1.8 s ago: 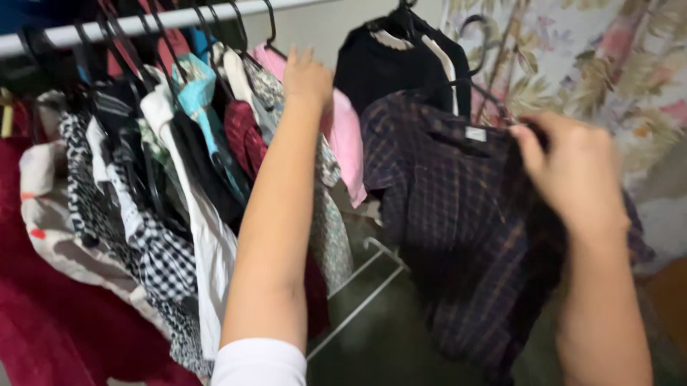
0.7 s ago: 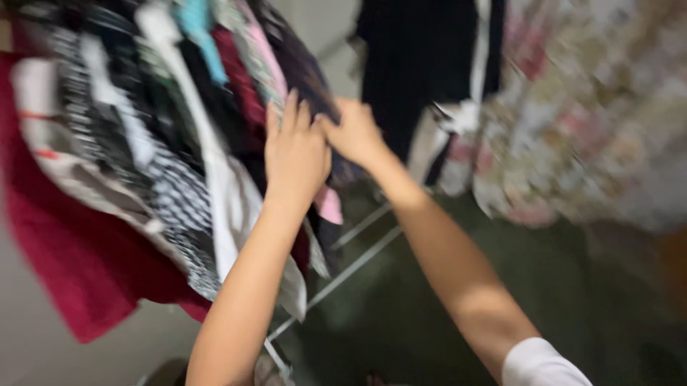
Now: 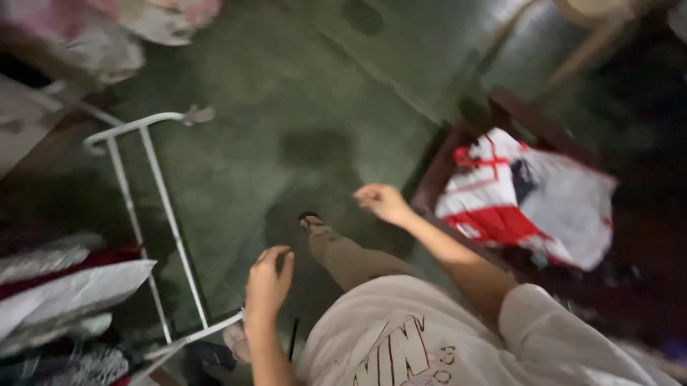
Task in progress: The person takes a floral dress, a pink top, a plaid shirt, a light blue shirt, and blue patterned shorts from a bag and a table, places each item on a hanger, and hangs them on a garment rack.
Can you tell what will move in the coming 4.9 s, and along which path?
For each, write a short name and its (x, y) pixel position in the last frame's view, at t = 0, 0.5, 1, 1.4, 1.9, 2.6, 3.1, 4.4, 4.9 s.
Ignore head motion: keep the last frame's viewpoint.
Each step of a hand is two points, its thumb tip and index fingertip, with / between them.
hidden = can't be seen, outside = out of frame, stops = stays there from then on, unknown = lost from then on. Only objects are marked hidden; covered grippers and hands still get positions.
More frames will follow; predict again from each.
red and white shopping bag: (526, 204) (526, 204) (506, 216) (477, 204) (490, 210) (506, 193) (519, 167) (546, 165) (546, 165)
black plastic hanger: hidden hidden hidden hidden hidden (508, 199) (565, 192) (615, 188) (593, 190)
black plastic hanger: hidden hidden hidden hidden hidden hidden hidden (561, 130) (589, 171)
left hand: (288, 254)/(284, 249) (425, 238)/(420, 231) (517, 216)/(521, 211) (500, 210)/(496, 191) (480, 211)/(476, 209) (500, 203)/(490, 201) (519, 187)/(508, 176) (550, 171)/(544, 167) (545, 169)/(545, 164)
right hand: (362, 198)/(357, 197) (504, 235)/(500, 233) (543, 223)/(538, 222) (509, 187)/(505, 192) (491, 191)/(497, 193) (514, 197)/(509, 197) (565, 209)/(556, 209) (618, 204)/(607, 208) (594, 197)/(584, 196)

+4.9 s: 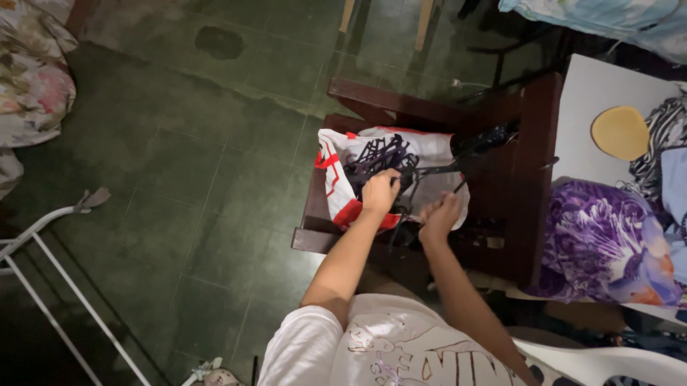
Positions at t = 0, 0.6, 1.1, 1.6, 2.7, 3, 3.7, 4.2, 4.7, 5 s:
black plastic hanger: (445, 188) (460, 190) (461, 181) (461, 191) (482, 232) (540, 253) (664, 217) outside outside outside
light blue collared shirt: (676, 188) (676, 188) (676, 188) (676, 188) (676, 188) (676, 188) (676, 188) (676, 188) outside (467, 141)
left hand: (397, 180)/(396, 175) (393, 165)/(390, 162) (398, 179)/(397, 174) (421, 188)/(412, 179) (425, 247)/(431, 239) (472, 235)/(473, 236) (578, 227)/(582, 230) (625, 213)/(620, 225) (602, 153)/(607, 142) (384, 149)/(389, 138)
right hand: (448, 195)/(441, 196) (464, 200)/(453, 205) (467, 180)/(453, 184) (477, 202)/(466, 205) (512, 236)/(526, 226) (580, 256)/(591, 272) outside outside outside (626, 193)/(607, 186)

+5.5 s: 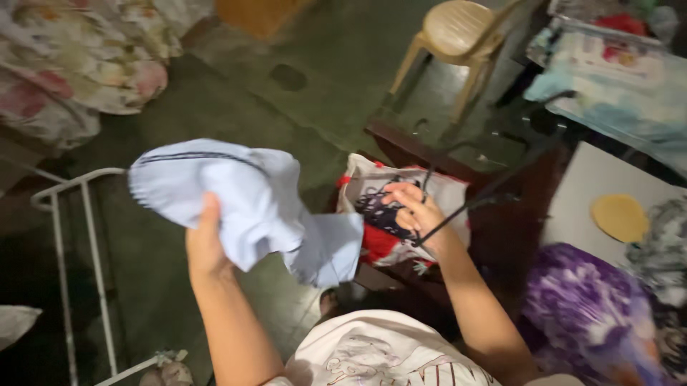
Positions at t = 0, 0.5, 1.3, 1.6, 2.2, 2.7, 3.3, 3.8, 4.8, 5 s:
black plastic hanger: (483, 177) (327, 183) (421, 134) (411, 129) (422, 121) (330, 183) (295, 146) (326, 158) (330, 175) (324, 168)
light blue collared shirt: (247, 204) (271, 218) (308, 199) (325, 187) (316, 201) (291, 230) (282, 230) (290, 232) stops
left hand: (205, 198)/(218, 179) (256, 230)/(266, 221) (217, 208)/(226, 206) (213, 210)/(226, 203) (282, 198)/(279, 195) (284, 201)/(285, 194) (276, 199)/(274, 194) (291, 198)/(290, 196) (296, 207)/(287, 207) (297, 211)/(285, 211)
right hand: (401, 193)/(390, 189) (296, 198)/(298, 169) (363, 150)/(354, 171) (366, 135)/(347, 154) (351, 143)/(349, 158) (290, 188)/(287, 173) (297, 196)/(298, 194) (300, 202)/(301, 203) stops

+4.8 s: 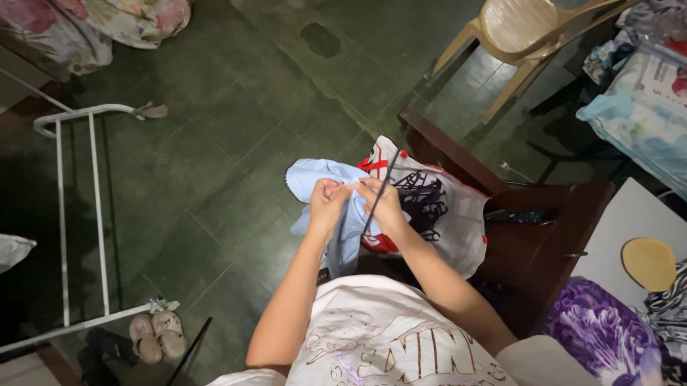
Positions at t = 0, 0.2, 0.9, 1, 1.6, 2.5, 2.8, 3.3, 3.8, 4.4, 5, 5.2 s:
black plastic hanger: (392, 161) (387, 153) (419, 176) (429, 181) (475, 174) (376, 179) (372, 172) (349, 178) (341, 167) (337, 176) (314, 169) (321, 169)
light blue collared shirt: (333, 209) (332, 212) (343, 229) (345, 236) (361, 228) (289, 190) (289, 190) (315, 187) (345, 207) (337, 211) (339, 206) (345, 207)
left hand: (348, 187)/(338, 186) (347, 191)/(335, 189) (338, 206)/(339, 199) (346, 228)/(348, 224) (346, 225)/(342, 218) (278, 162)/(292, 147) (282, 152)/(287, 140) (323, 173)/(328, 153) (353, 167)/(331, 160) (357, 172)/(327, 173) (303, 162)/(276, 174) (314, 163)/(288, 175)
right hand: (356, 186)/(355, 184) (356, 185)/(354, 183) (365, 214)/(363, 214) (371, 217)/(369, 217) (405, 203)/(403, 202) (420, 187)/(412, 194) (425, 186)/(420, 189) (372, 182)/(374, 178) (389, 177)/(392, 173) (352, 187)/(351, 174) (412, 159)/(412, 148) (406, 169)/(406, 159)

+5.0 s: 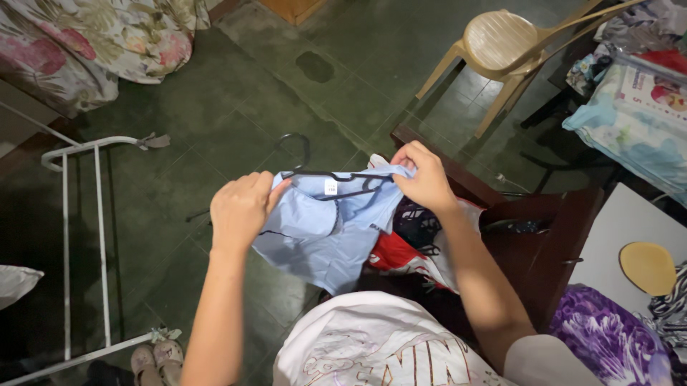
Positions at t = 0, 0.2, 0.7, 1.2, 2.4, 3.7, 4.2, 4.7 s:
black plastic hanger: (301, 188) (309, 188) (320, 187) (347, 190) (303, 228) outside outside hidden
light blue collared shirt: (327, 223) (333, 224) (329, 226) (336, 228) (315, 262) (31, 206) outside outside
left hand: (290, 182)/(264, 194) (301, 182)/(275, 195) (300, 190)/(275, 193) (293, 191)/(267, 200) (261, 247)/(261, 248) outside outside unknown
right hand: (398, 174)/(397, 164) (392, 185)/(391, 175) (373, 183)/(380, 181) (370, 186)/(388, 179) (324, 212)/(332, 204) (74, 96)/(86, 82) outside unknown

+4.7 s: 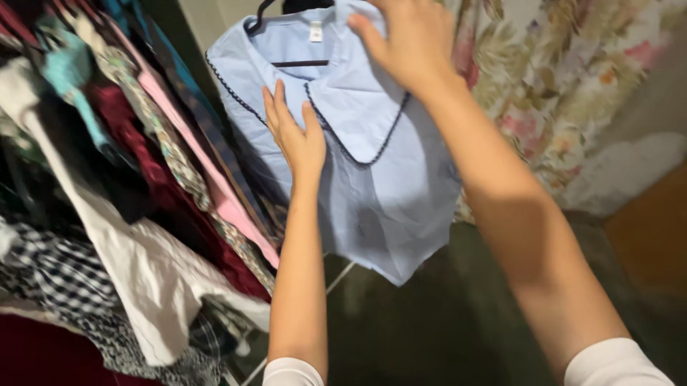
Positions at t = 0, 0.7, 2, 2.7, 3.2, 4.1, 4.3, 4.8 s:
black plastic hanger: (284, 43) (229, 52) (315, 76) stops
light blue collared shirt: (349, 139) (287, 126) (321, 133) (336, 142) (347, 142) (332, 145) (334, 147) (336, 150)
left hand: (309, 107)/(280, 82) (273, 133)/(261, 126) (289, 128)/(286, 131) (309, 132)/(306, 126) (318, 127)/(315, 121) (314, 129)/(311, 127) (315, 127)/(315, 125) (308, 135)/(312, 134)
right hand: (355, 25)/(369, 5) (307, 48)/(305, 21) (329, 115)/(331, 110) (322, 118)/(321, 112) (327, 119)/(327, 111) (320, 116)/(313, 113) (323, 118)/(315, 113) (323, 126)/(312, 115)

